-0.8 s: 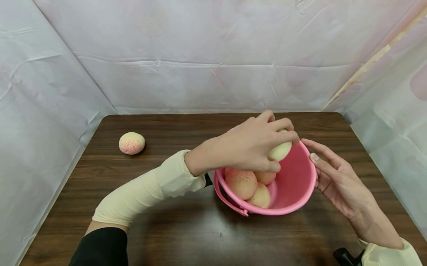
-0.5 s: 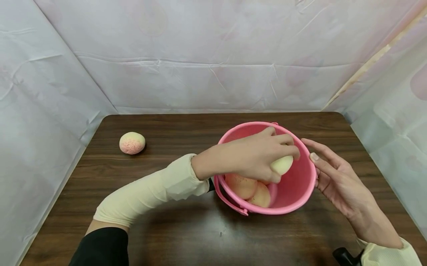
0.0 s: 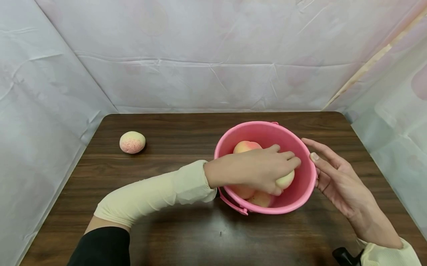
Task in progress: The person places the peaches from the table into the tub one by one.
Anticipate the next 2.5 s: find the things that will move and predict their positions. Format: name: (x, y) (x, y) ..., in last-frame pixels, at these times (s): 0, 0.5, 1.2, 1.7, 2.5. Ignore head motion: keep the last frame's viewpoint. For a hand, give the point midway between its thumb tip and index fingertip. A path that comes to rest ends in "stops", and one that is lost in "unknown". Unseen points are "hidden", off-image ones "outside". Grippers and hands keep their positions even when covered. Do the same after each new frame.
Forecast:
left hand: (290, 179) (285, 189) (283, 186) (281, 182) (260, 165)

